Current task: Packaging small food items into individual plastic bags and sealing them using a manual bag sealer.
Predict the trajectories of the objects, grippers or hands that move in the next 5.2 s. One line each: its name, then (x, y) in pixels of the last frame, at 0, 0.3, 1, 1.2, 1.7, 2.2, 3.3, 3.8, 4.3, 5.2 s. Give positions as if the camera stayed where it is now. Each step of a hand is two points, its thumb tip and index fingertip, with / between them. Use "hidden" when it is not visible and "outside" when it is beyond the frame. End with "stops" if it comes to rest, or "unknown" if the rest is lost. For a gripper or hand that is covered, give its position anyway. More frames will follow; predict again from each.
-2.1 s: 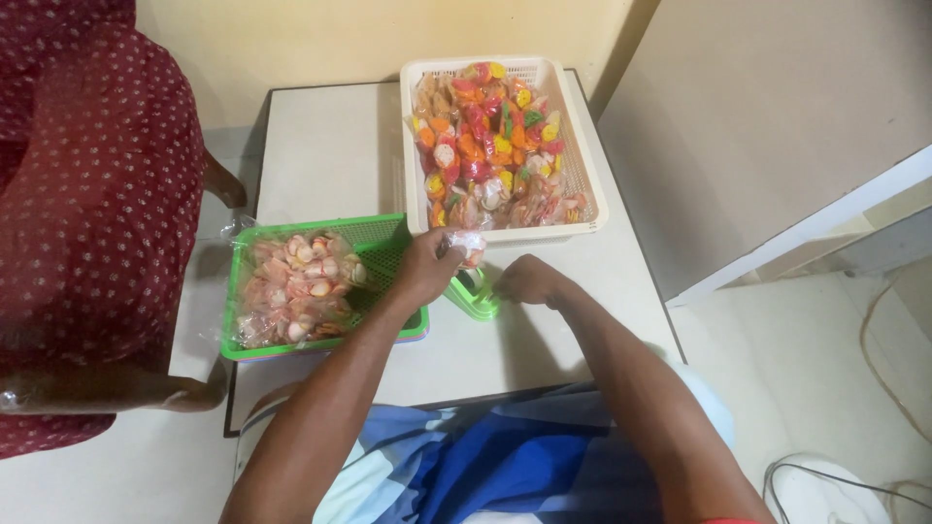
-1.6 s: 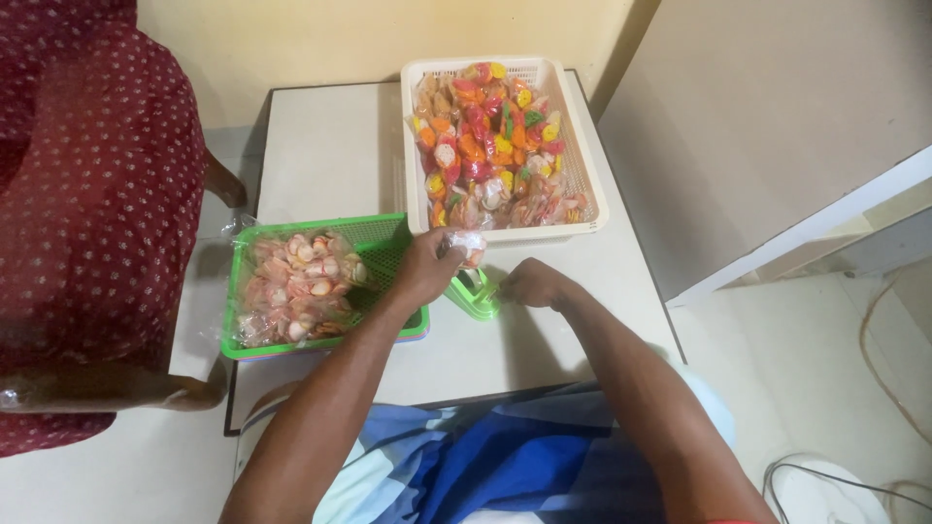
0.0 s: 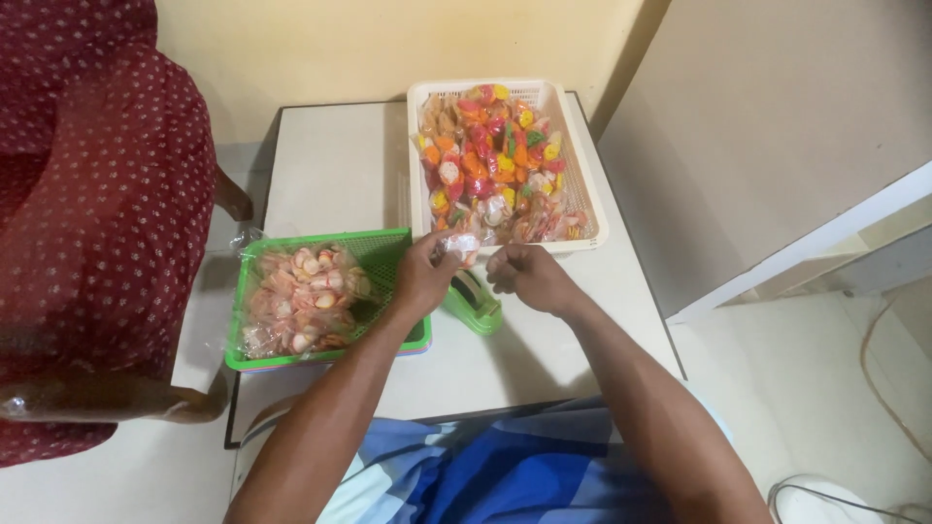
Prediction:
small clear bag of pink-and-white snacks: (462, 247) (468, 244) (475, 244) (477, 242) (476, 239) (471, 242) (475, 237) (499, 212) stops
left hand: (457, 257)/(457, 235) (462, 259)/(461, 232) (474, 259)/(475, 226) (471, 258)/(472, 224) (469, 255)/(470, 225) (464, 249)/(459, 229) (470, 251)/(469, 219) (501, 230)/(492, 195) (498, 232)/(498, 206) (506, 260)/(508, 229)
right hand: (494, 266)/(490, 272) (479, 254)/(476, 258) (483, 249)/(480, 261) (483, 250)/(480, 265) (481, 246)/(487, 259) (470, 253)/(477, 253) (485, 245)/(484, 226) (509, 217)/(511, 198) (513, 219)/(505, 211) (524, 216)/(521, 209)

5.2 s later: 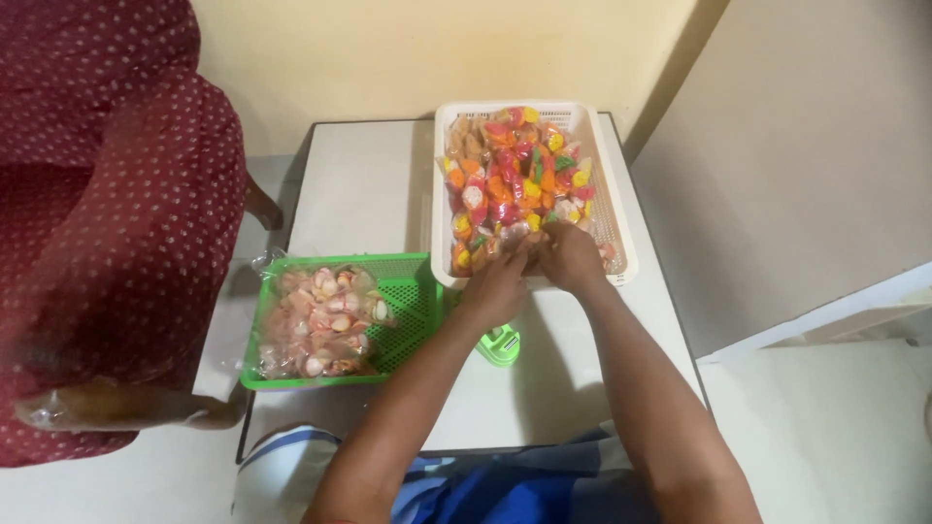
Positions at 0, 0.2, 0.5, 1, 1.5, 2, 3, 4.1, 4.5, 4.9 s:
small clear bag of pink-and-white snacks: hidden hidden hidden (361, 309) (371, 309) (376, 307) (402, 300) (504, 267) (496, 268) (484, 274)
left hand: (521, 285)/(525, 253) (499, 297)/(509, 274) (431, 288)/(438, 271) (348, 279)/(349, 277) (354, 283)/(357, 288) (359, 297)/(357, 293) (381, 275)/(391, 273) (482, 237)/(494, 251) (472, 231)/(487, 245) (482, 244)/(479, 247)
right hand: (543, 240)/(541, 232) (532, 242)/(531, 226) (475, 262)/(468, 251) (386, 318)/(365, 296) (378, 327)/(378, 316) (392, 322)/(400, 317) (421, 304)/(430, 308) (528, 262)/(542, 227) (512, 255)/(510, 263) (495, 259)/(496, 257)

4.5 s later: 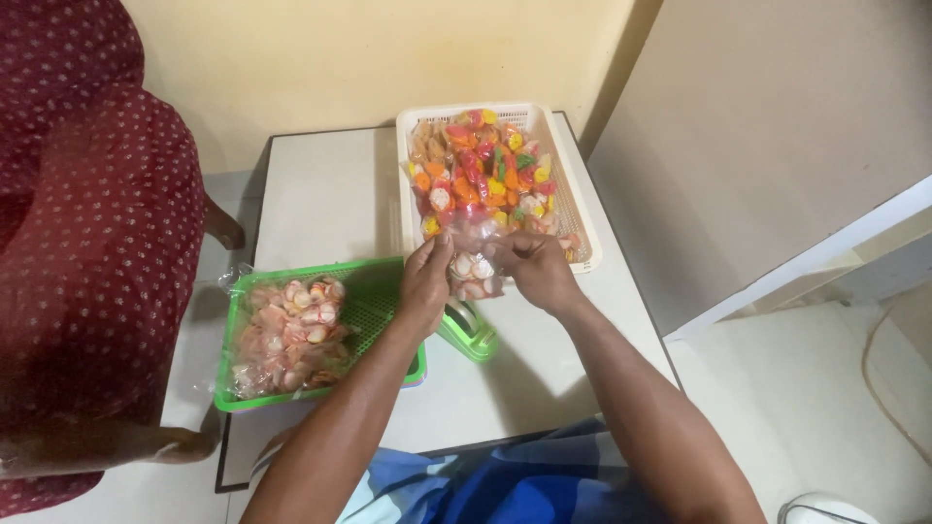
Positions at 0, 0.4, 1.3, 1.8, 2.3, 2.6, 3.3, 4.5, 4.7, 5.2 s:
small clear bag of pink-and-white snacks: (473, 265) (462, 273) (438, 286) (441, 290) (451, 291) (450, 295) (461, 298) stops
left hand: (447, 231)/(462, 244) (457, 243)/(455, 246) (429, 236)/(425, 236) (442, 245)/(440, 245) (455, 251)/(449, 246) (458, 260)/(453, 251) (458, 272)/(457, 262) (460, 274)/(462, 265) (458, 275)/(465, 269) (462, 270)/(459, 256)
right hand: (488, 251)/(487, 259) (471, 256)/(472, 254) (452, 278)/(446, 264) (457, 269)/(456, 264) (459, 260)/(457, 263) (461, 260)/(456, 252) (482, 247)/(474, 244) (478, 252)/(470, 249) (477, 250)/(470, 249) (468, 259)/(469, 234)

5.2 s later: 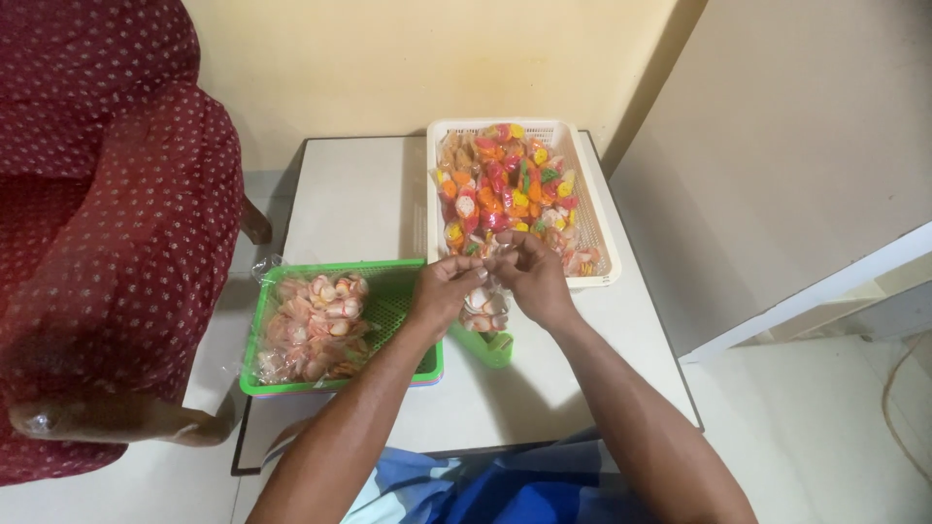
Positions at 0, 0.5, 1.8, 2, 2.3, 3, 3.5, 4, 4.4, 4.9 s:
small clear bag of pink-and-white snacks: (484, 301) (480, 298) (481, 298) (481, 298) (483, 299) (481, 294) (474, 286) (478, 276) (474, 273) (474, 267)
left hand: (487, 275)/(484, 262) (480, 266)/(475, 257) (478, 268)/(477, 263) (475, 268)/(475, 263) (476, 268)/(475, 262) (478, 277)/(481, 263) (475, 273)/(477, 269) (479, 275)/(469, 275) (487, 270)/(466, 274) (476, 262)/(465, 244)
right hand: (494, 264)/(497, 240) (486, 271)/(481, 266) (486, 273)/(486, 257) (486, 279)/(483, 265) (489, 275)/(483, 268) (495, 269)/(486, 269) (495, 260)/(496, 283) (490, 264)/(486, 278) (490, 270)/(489, 284) (484, 268)/(503, 258)

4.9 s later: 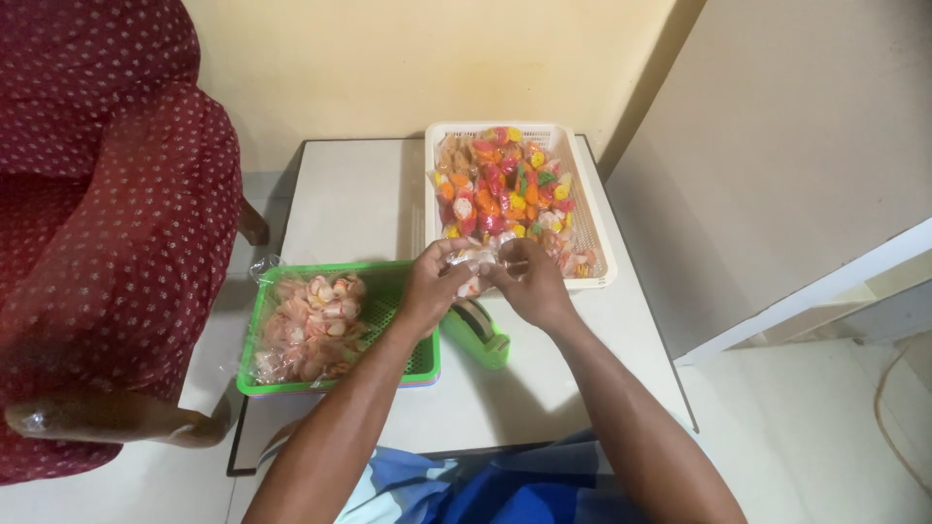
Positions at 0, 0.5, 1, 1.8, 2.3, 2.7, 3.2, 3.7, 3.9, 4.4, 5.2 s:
small clear bag of pink-and-white snacks: (472, 268) (475, 264) (475, 278) (480, 290) (478, 288) (480, 288) (479, 288) (479, 288) (478, 289) (478, 288) (476, 280)
left hand: (474, 263)/(463, 245) (475, 270)/(467, 242) (475, 280)/(465, 262) (479, 291)/(467, 274) (480, 291)/(467, 272) (479, 289)/(466, 270) (478, 290)/(465, 271) (477, 290)/(465, 271) (480, 288)/(466, 270) (477, 290)/(463, 272) (473, 291)/(467, 269)
right hand: (482, 269)/(501, 259) (490, 267)/(485, 270) (503, 304)/(507, 304) (496, 331)/(495, 334) (508, 335)/(505, 331) (513, 340)/(510, 340) (512, 340)/(511, 340) (511, 343)/(505, 342) (508, 345)/(504, 342) (512, 350)/(517, 357) (491, 290)/(488, 294)

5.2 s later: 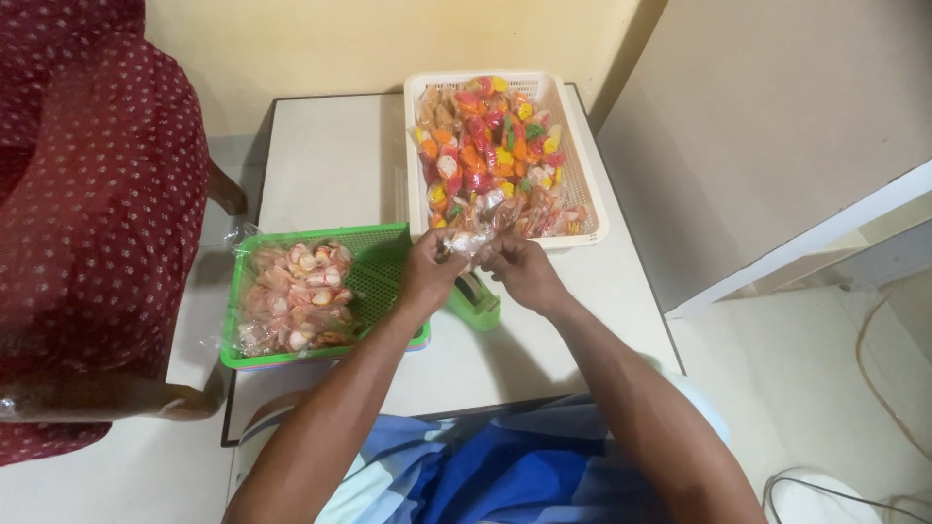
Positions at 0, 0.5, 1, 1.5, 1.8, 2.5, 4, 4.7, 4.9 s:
small clear bag of pink-and-white snacks: (466, 246) (468, 246) (468, 245) (467, 246) (466, 246) (464, 249) (478, 223) (496, 218) (503, 216)
left hand: (463, 258)/(457, 234) (466, 261)/(459, 233) (467, 258)/(460, 233) (467, 253)/(462, 230) (458, 249)/(452, 229) (453, 236)/(449, 219) (480, 237)/(474, 206) (486, 236)/(500, 215) (489, 232)/(501, 207)
right hand: (482, 255)/(479, 260) (484, 248)/(479, 259) (479, 249)/(480, 263) (476, 253)/(479, 266) (473, 251)/(482, 263) (479, 256)/(479, 257) (488, 238)/(487, 226) (507, 218)/(506, 220) (504, 217)/(509, 224)

